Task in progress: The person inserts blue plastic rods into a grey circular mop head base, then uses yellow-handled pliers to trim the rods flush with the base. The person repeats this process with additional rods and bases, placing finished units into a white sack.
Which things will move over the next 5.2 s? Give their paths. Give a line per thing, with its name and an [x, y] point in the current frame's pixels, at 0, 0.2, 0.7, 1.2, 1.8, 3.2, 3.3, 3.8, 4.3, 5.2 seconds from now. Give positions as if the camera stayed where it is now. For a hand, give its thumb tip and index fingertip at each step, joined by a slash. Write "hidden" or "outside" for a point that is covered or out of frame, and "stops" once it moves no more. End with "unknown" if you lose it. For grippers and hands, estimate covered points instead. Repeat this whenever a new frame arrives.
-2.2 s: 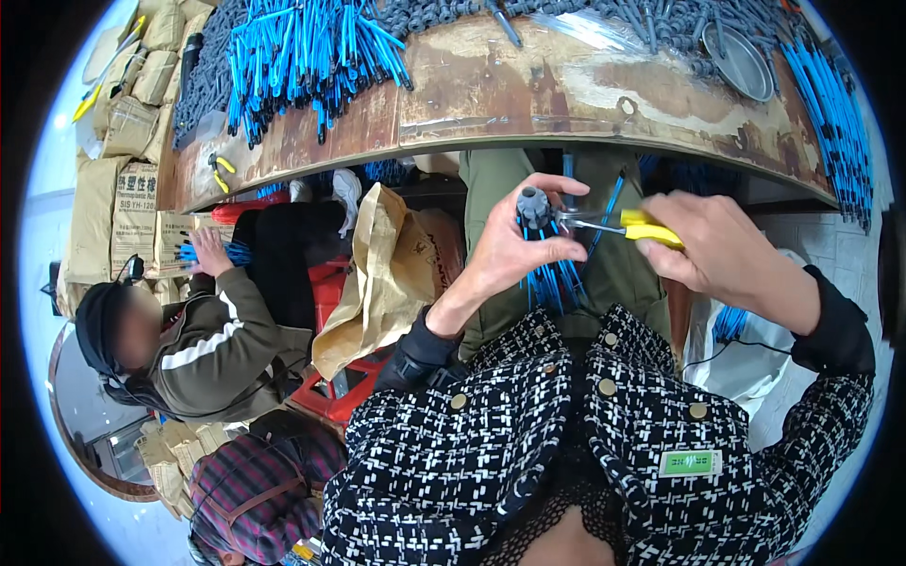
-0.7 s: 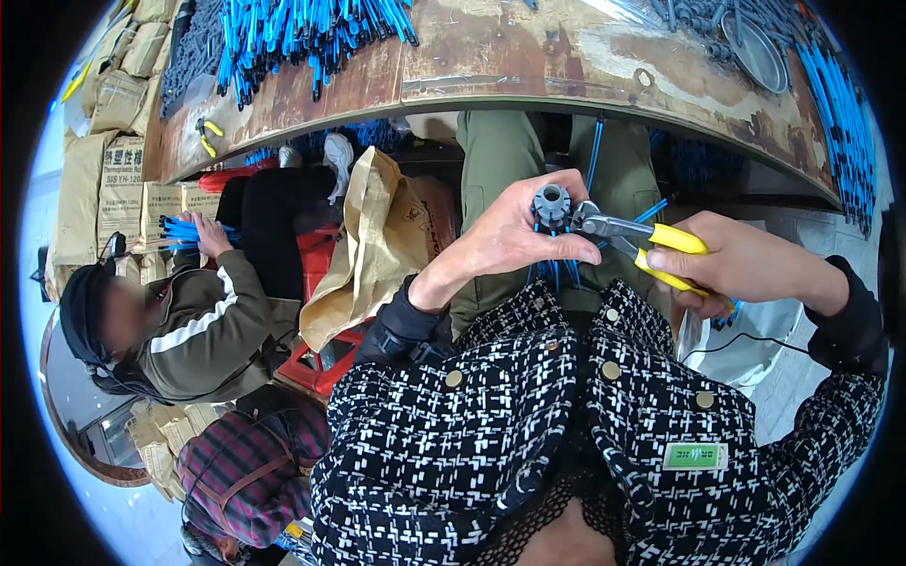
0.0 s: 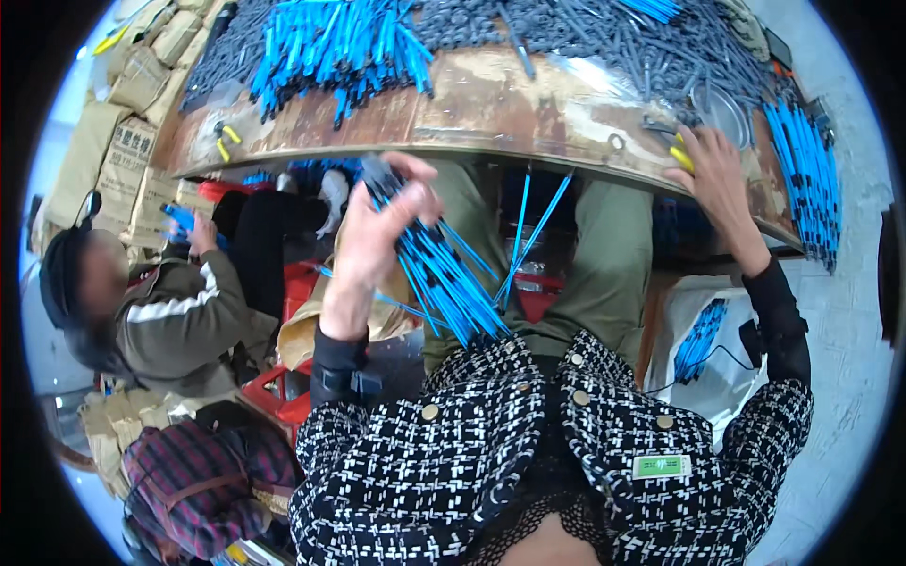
blue rod assembly with grey circular base: [432, 258] [384, 276] [525, 237] [521, 312] [543, 323] [534, 277] [541, 266] [538, 265] [525, 258] [553, 265]
left hand: [419, 187]/[423, 174] [312, 157]/[320, 171] [449, 171]/[474, 170] [501, 311]/[516, 282] [519, 321]/[525, 314] [535, 284]/[534, 275] [542, 275]/[539, 268] [536, 266]/[539, 256] [521, 259]/[528, 238] [524, 298]/[543, 273]
right hand: [668, 171]/[676, 133] [619, 239]/[599, 197] [521, 274]/[518, 210] [517, 343]/[514, 300] [550, 330]/[543, 310] [554, 262]/[541, 255] [559, 256]/[547, 249] [557, 250]/[543, 235] [611, 225]/[577, 186] [598, 174]/[590, 161]

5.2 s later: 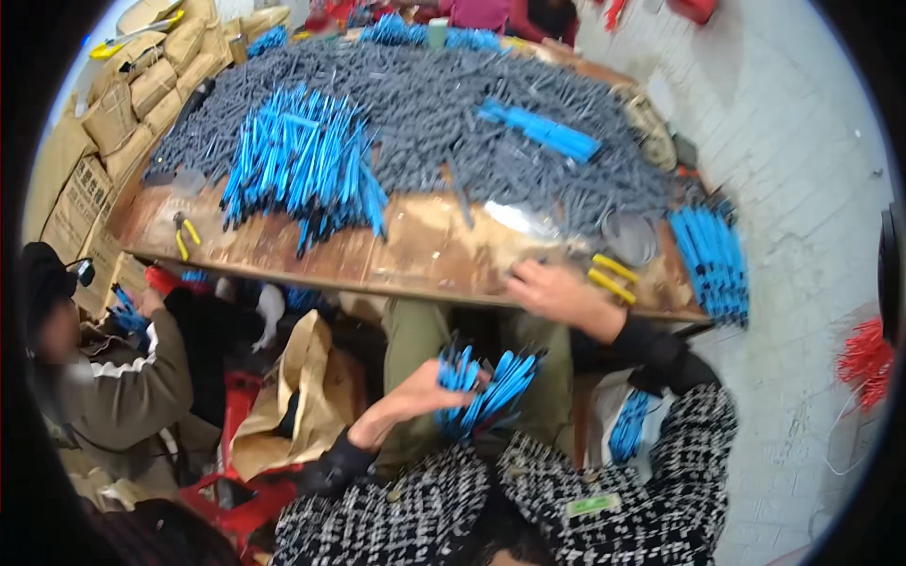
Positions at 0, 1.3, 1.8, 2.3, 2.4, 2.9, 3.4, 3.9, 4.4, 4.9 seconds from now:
blue rod assembly with grey circular base: [481, 386] [484, 422] [486, 426] [484, 427] [480, 424] [487, 419] [487, 439] [482, 437] [483, 427] [470, 386]
thin metal wire: hidden [483, 397] [480, 406] [479, 404] hidden hidden hidden [473, 416] hidden hidden
left hand: [460, 416]/[473, 394] [473, 442]/[469, 427] [475, 442]/[470, 422] [472, 442]/[472, 414] [467, 440]/[468, 414] [456, 451]/[468, 407] [460, 444]/[465, 431] [460, 435]/[459, 426] [463, 429]/[465, 416] [460, 421]/[446, 397]
right hand: [513, 308]/[506, 298] [492, 401]/[486, 405] [490, 413]/[486, 408] [488, 415]/[484, 412] [490, 406]/[479, 405] [483, 431]/[487, 404] [489, 454]/[485, 427] [489, 449]/[484, 422] [481, 442]/[478, 410] [470, 384]/[477, 363]

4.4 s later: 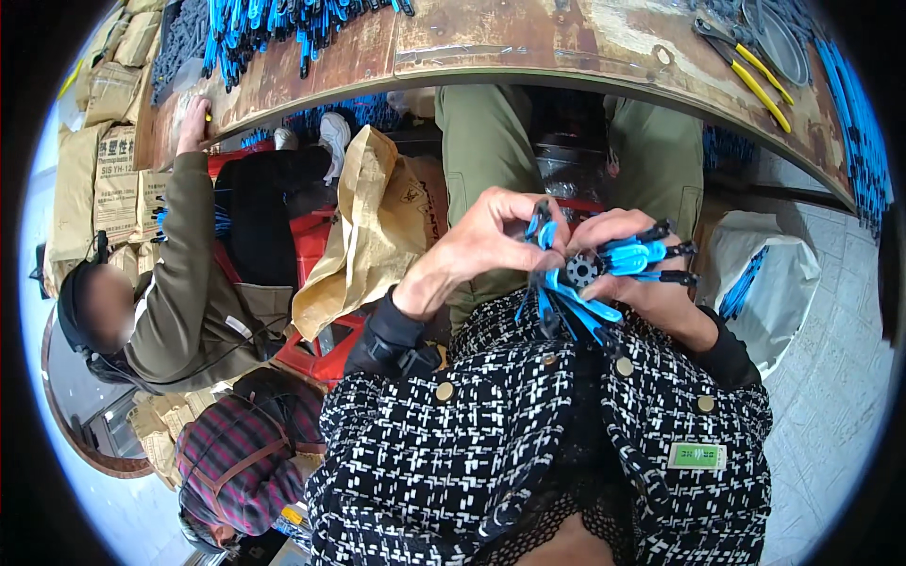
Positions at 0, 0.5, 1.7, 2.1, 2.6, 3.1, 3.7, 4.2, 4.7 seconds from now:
yellow-handled pliers: [747, 69] [747, 69] [747, 69] [747, 69] [747, 69] [733, 65] [670, 166] [605, 208] [622, 250]
blue rod assembly with grey circular base: [583, 272] [572, 202] [566, 223] [563, 233] [553, 200] [541, 209] [540, 201] [535, 238] [542, 233]
thin metal wire: hidden hidden [581, 212] [593, 241] hidden hidden hidden hidden hidden
left hand: [555, 270]/[560, 250] [552, 255]/[535, 215] [558, 249]/[561, 205] [558, 259]/[555, 228] [557, 212]/[556, 193] [560, 196]/[550, 168] [552, 211]/[545, 195] [567, 279]/[560, 214] [566, 281]/[556, 224]
right hand: [578, 299]/[579, 245] [571, 200]/[583, 167] [599, 206]/[583, 192] [572, 259]/[566, 242] [563, 220]/[556, 210] [727, 87]/[745, 62] [663, 175]/[640, 158] [621, 234]/[587, 187] [623, 285]/[612, 239]

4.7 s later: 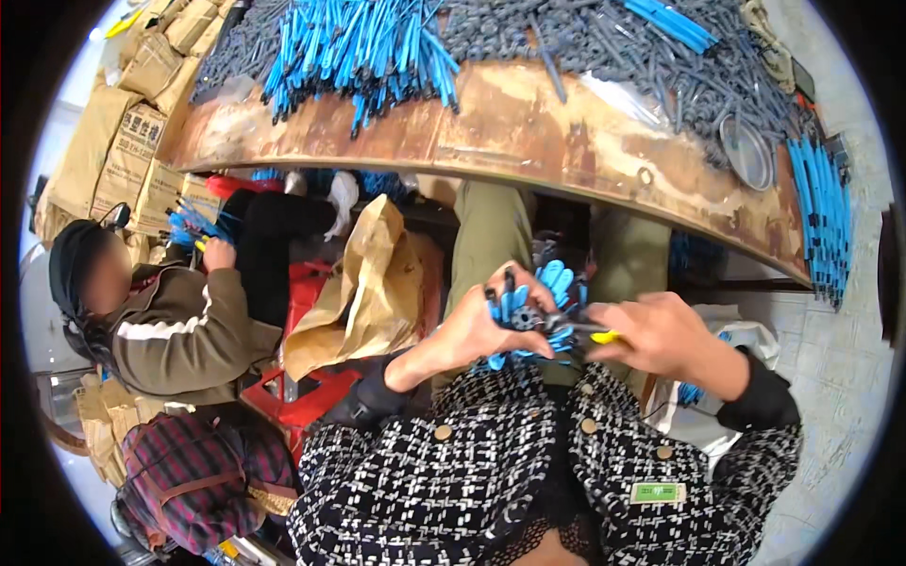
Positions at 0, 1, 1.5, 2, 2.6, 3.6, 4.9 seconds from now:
yellow-handled pliers: [595, 331] [581, 337] [570, 344] [586, 324] [664, 177] stops
blue rod assembly with grey circular base: [532, 314] [524, 306] [521, 310] [518, 304] [652, 204] [836, 227] [836, 227]
bunch of loose blue rods: [671, 23] [671, 23] [671, 23] [671, 23] [671, 23] [671, 23] [630, 10]
left hand: [547, 354]/[544, 308] [540, 343]/[548, 297] [538, 349]/[536, 307] [529, 322]/[525, 292] [569, 71]/[615, 55] [661, 214]/[669, 216] [589, 191]/[604, 194]
right hand: [592, 359]/[587, 323] [584, 375]/[590, 341] [579, 337]/[578, 366] [580, 331]/[608, 346] [679, 296]/[672, 194] [861, 240]/[869, 217] [630, 7]/[636, 6]

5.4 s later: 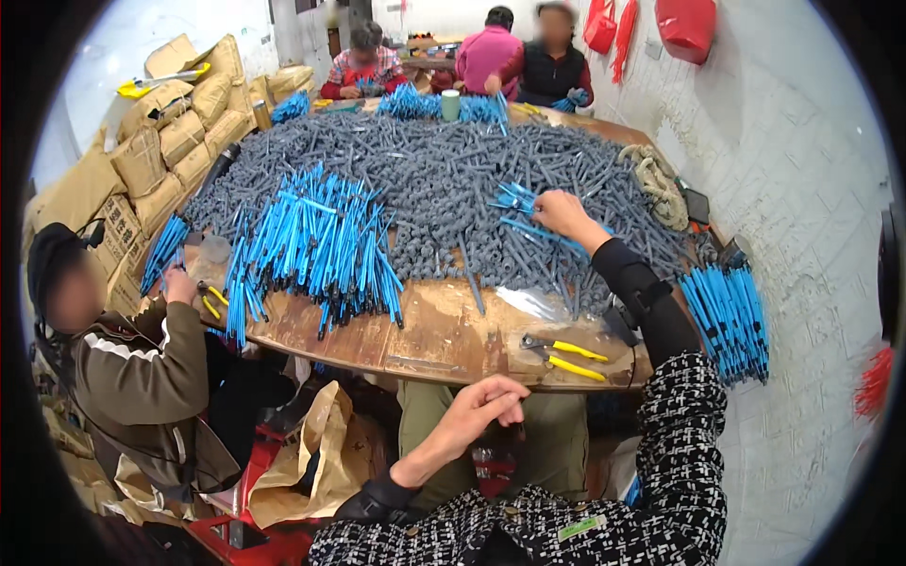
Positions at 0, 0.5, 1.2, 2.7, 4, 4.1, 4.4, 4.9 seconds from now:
bunch of loose blue rods: [549, 216] [564, 248] [483, 344] [490, 343] [489, 347] [489, 346] [486, 348] [477, 344]
left hand: [512, 394]/[523, 392] [444, 317]/[431, 273] [478, 300]/[477, 296] [465, 298]/[462, 293] [474, 304]/[476, 298] [476, 306]/[479, 300] [470, 306]/[475, 300] [447, 296]/[453, 284]
right hand: [537, 213]/[540, 205] [561, 233]/[557, 231] [554, 211]/[556, 207] [539, 238]/[540, 237] [549, 217]/[547, 216] [551, 202]/[550, 199] [551, 208]/[553, 202] [545, 244]/[540, 234]

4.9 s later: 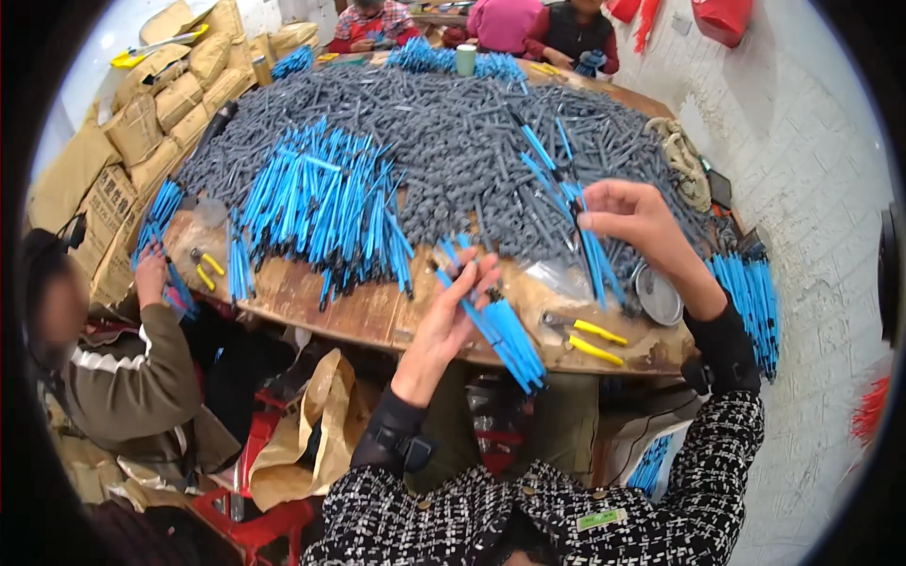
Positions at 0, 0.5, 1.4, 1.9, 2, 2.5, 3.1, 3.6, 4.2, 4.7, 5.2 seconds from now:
bunch of loose blue rods: [495, 320] [520, 317] [518, 291] [524, 297] [521, 303] [479, 344] [530, 389] [625, 430] [681, 403] [671, 403] [638, 372]
few black-tipped blue rods: hidden hidden hidden hidden hidden hidden hidden hidden hidden [614, 434] [713, 411]
left hand: [466, 266]/[472, 252] [518, 250]/[516, 251] [503, 226]/[497, 222] [523, 235]/[519, 232] [509, 243]/[509, 240] [475, 340]/[485, 321] [550, 354]/[542, 313] [635, 410]/[628, 370] [685, 412]/[674, 397] [675, 404]/[665, 391] [655, 336]/[647, 330]
right hand: [582, 218]/[576, 206] [543, 274]/[520, 280] [545, 242]/[541, 230] [550, 270]/[556, 264] [546, 287]/[548, 279] [566, 180]/[568, 179] [691, 325]/[675, 315] [637, 458]/[639, 444] [636, 422]/[636, 421] [600, 434]/[610, 427] [711, 407]/[705, 398]

